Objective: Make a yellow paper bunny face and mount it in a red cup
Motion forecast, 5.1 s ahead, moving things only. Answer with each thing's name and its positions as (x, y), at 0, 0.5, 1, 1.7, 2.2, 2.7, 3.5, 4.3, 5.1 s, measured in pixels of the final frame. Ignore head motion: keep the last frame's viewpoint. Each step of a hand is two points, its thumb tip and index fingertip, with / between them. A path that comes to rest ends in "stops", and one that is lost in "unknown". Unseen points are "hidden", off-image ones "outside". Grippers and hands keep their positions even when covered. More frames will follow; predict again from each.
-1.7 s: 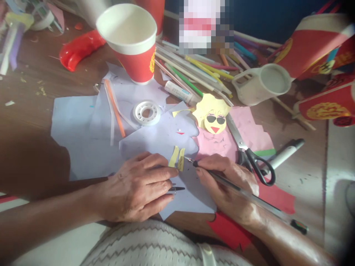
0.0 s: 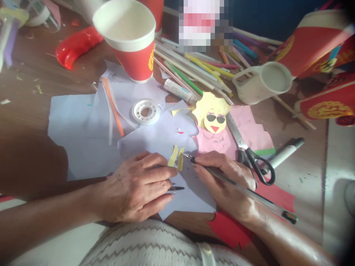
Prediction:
clear ballpoint pen with black grip: (240, 188) (234, 188) (231, 187) (238, 185) (236, 185) (252, 184) (247, 186) (239, 196) (240, 195)
black pen cap: (176, 188) (176, 188) (176, 189) (176, 188) (176, 189) (175, 188) (168, 190) (183, 183) (183, 183)
left hand: (168, 192)/(169, 192) (168, 193)/(168, 193) (168, 191)/(168, 192) (168, 192)/(168, 191) (168, 191)/(168, 191) (166, 191)/(168, 191) (161, 194)/(164, 192) (178, 185)/(179, 178) (178, 184)/(180, 176)
right hand: (199, 165)/(197, 166) (196, 165)/(195, 165) (195, 166)/(193, 162) (198, 165)/(198, 164) (199, 163)/(199, 162) (209, 165)/(208, 155) (206, 169)/(204, 163) (199, 177)/(200, 182) (200, 173)/(199, 177)

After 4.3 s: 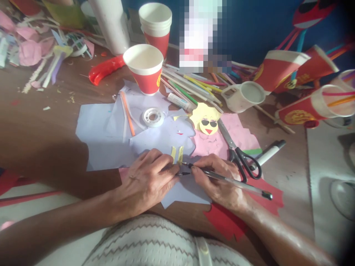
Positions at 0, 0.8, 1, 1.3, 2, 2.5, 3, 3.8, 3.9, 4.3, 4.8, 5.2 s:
clear ballpoint pen with black grip: (226, 180) (227, 179) (229, 179) (226, 179) (222, 179) (226, 177) (224, 176) (229, 176) (232, 175) (228, 179) (222, 174) (222, 173)
black pen cap: (183, 174) (182, 173) (182, 173) (183, 173) (182, 173) (182, 174) (182, 175) (182, 174) (181, 173) (173, 180) (177, 177) (180, 175)
left hand: (178, 174)/(179, 170) (179, 174)/(180, 169) (179, 175)/(180, 169) (178, 174)/(180, 169) (178, 174)/(179, 170) (176, 175)/(181, 169) (176, 175)/(180, 170) (175, 176)/(179, 171) (175, 176)/(179, 172) (169, 183)/(173, 182) (171, 178)/(175, 180) (175, 175)/(180, 175)
right hand: (195, 167)/(196, 171) (196, 164)/(196, 168) (196, 165)/(196, 168) (194, 166)/(195, 169) (191, 165)/(191, 168) (197, 164)/(197, 170) (193, 162)/(194, 164) (196, 163)/(196, 163) (197, 162)/(198, 160) (202, 166)/(201, 156) (199, 161)/(198, 160) (198, 158)/(197, 163)

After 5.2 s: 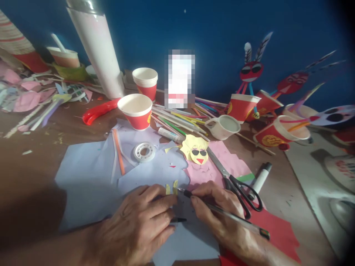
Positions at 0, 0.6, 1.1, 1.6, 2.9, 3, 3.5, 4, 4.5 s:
clear ballpoint pen with black grip: (223, 212) (220, 213) (223, 211) (224, 208) (227, 216) stops
black pen cap: (178, 220) (178, 220) (177, 219) (168, 205) (145, 240) stops
left hand: (172, 221)/(179, 220) (170, 223)/(174, 223) (171, 224)/(177, 222) (162, 210)/(170, 208) (163, 217)/(176, 210) (163, 218)/(176, 210) (167, 218)/(174, 213) (166, 218)/(168, 218) (167, 219)/(170, 217)
right hand: (195, 196)/(194, 201) (192, 196)/(192, 200) (194, 196)/(194, 196) (197, 192)/(198, 185) (196, 198)/(197, 208) (196, 198)/(197, 207) stops

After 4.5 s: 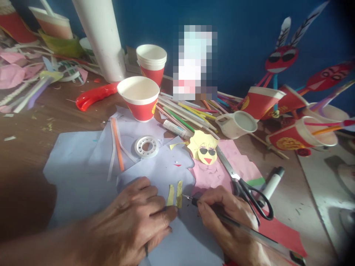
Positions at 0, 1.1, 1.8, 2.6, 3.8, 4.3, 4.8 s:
clear ballpoint pen with black grip: (243, 228) (240, 224) (245, 219) (219, 253) (217, 255) (217, 250) (216, 239)
black pen cap: (146, 250) (146, 250) (137, 236) hidden (140, 254) (140, 252) (139, 251)
left hand: (170, 225)/(173, 222) (169, 224)/(175, 219) (163, 209)/(170, 213) (165, 220)/(176, 207) (153, 217)/(171, 214) (153, 215)/(169, 215) (152, 217)/(170, 217)
right hand: (202, 200)/(205, 211) (201, 197)/(203, 207) (205, 198)/(206, 197) (203, 221)/(189, 214) (200, 228)/(187, 229) (199, 227)/(187, 225) (202, 218)/(188, 213)

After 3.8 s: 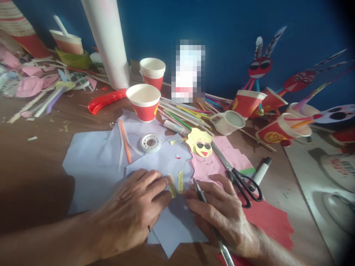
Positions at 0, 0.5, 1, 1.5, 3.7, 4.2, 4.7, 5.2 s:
clear ballpoint pen with black grip: (213, 224) (213, 220) (212, 213) (209, 209) (200, 197) (198, 195) (198, 197) (213, 203)
small yellow paper strip with pen marks: (180, 183) (180, 183) (180, 183) (180, 183) (178, 175) (176, 175) stops
left hand: (159, 199)/(174, 197) (158, 199)/(172, 199) (158, 200)/(173, 200) (159, 199)/(176, 199) (162, 194)/(178, 193) (162, 194)/(177, 193) (164, 197)/(171, 200) (154, 189)/(171, 195)
right hand: (199, 206)/(188, 206) (198, 206)/(188, 203) (201, 200)/(188, 193) (202, 196)/(187, 190) (194, 196)/(184, 190) (193, 203)/(181, 196) (195, 191)/(182, 181) (207, 213)/(193, 192)

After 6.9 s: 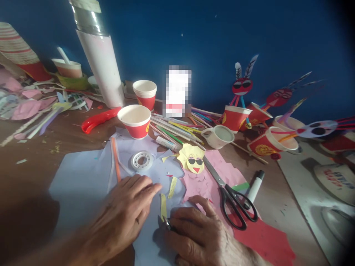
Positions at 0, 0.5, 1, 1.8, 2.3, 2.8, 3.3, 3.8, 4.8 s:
clear ballpoint pen with black grip: (177, 235) (176, 234) (223, 254) (212, 223) (214, 235) (216, 218) (208, 216) (207, 220) (207, 224)
black pen cap: (135, 242) (133, 243) (131, 250) hidden hidden hidden hidden hidden hidden
left hand: (146, 197)/(165, 188) (148, 216)/(169, 219) (142, 223)/(163, 223) (145, 230)/(162, 223) unknown
right hand: (175, 258)/(166, 237) outside/(164, 237) (199, 256)/(183, 232) (177, 215)/(178, 217) (178, 219)/(180, 224) (182, 209)/(182, 209) (176, 205)/(177, 207) (174, 204)/(174, 206) (174, 206)/(176, 212)

